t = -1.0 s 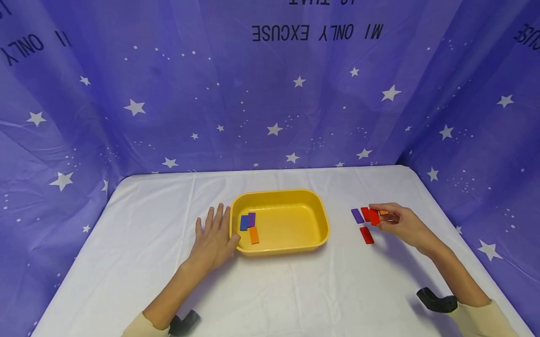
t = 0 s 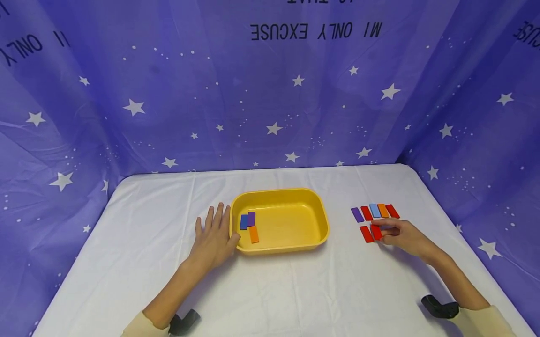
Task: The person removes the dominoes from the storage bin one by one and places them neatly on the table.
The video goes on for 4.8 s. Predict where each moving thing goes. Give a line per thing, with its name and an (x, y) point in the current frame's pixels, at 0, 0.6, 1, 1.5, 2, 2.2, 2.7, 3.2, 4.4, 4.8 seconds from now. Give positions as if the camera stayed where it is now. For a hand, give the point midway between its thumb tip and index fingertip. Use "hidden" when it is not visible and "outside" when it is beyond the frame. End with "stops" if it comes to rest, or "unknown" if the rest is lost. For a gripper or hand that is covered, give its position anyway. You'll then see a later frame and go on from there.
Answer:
right hand: (376, 232) (376, 233) (376, 233) (377, 228) (351, 219) (339, 217) (305, 215) (279, 221) (254, 232) (250, 234)

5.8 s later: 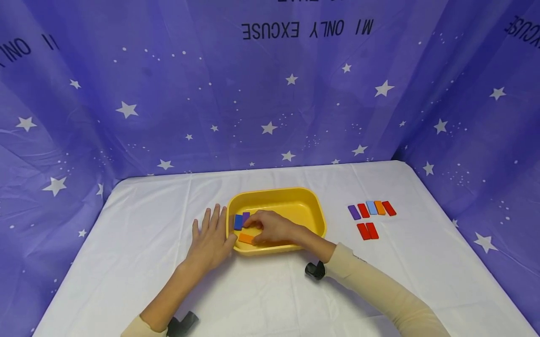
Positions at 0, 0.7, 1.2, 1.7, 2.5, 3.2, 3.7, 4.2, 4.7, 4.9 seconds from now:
orange domino: (246, 239) (246, 241) (248, 239) (255, 230) (295, 203) (342, 203) (370, 212) (381, 221) (382, 226) (382, 227)
right hand: (247, 237) (247, 240) (247, 242) (252, 234) (293, 207) (341, 205) (370, 212) (381, 221) (383, 228) (383, 229)

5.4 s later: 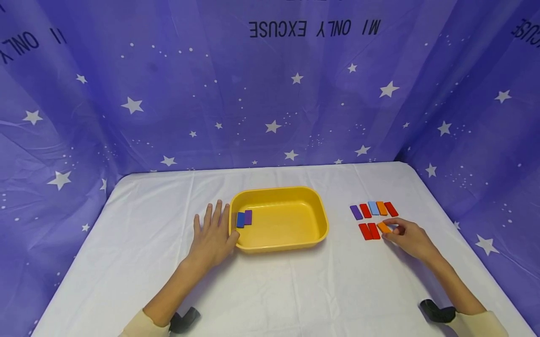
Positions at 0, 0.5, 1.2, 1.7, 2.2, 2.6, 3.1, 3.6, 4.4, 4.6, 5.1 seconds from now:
right hand: (384, 230) (384, 231) (382, 219) (358, 212) (323, 209) (297, 209) (272, 218) (256, 219) (249, 219) stops

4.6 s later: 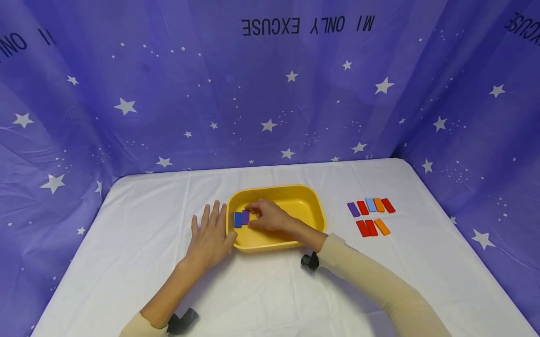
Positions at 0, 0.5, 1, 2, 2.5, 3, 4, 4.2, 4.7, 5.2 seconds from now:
purple domino: (246, 217) (247, 216) (254, 211) (296, 202) (329, 204) (358, 206) (392, 224) stops
right hand: (245, 219) (246, 218) (251, 212) (294, 203) (329, 205) (358, 207) (393, 225) stops

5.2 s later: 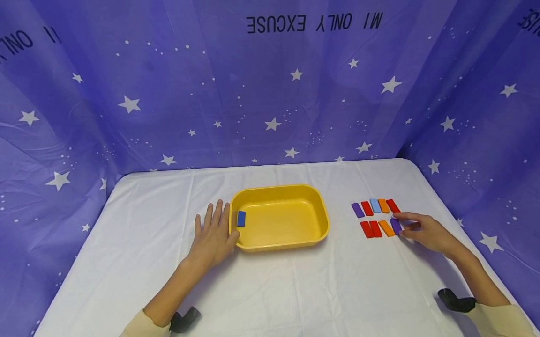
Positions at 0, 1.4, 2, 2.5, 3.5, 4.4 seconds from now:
right hand: (396, 227) (352, 204) (320, 206) (294, 212) (257, 218) (241, 219)

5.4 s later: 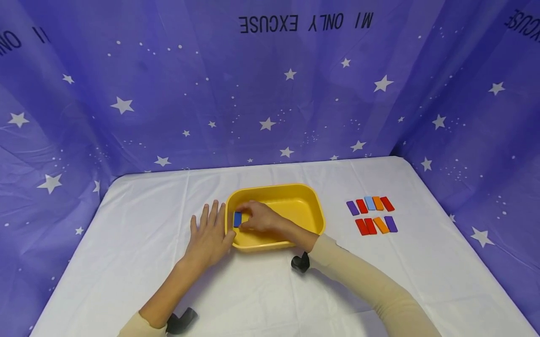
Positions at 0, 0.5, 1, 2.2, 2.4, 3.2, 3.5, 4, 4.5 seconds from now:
blue domino: (237, 219) (238, 221) (239, 221) (256, 209) (262, 206) (302, 192) (322, 193) (358, 194) (385, 202)
right hand: (236, 220) (236, 222) (236, 223) (252, 211) (259, 207) (301, 192) (321, 193) (357, 196) (385, 202)

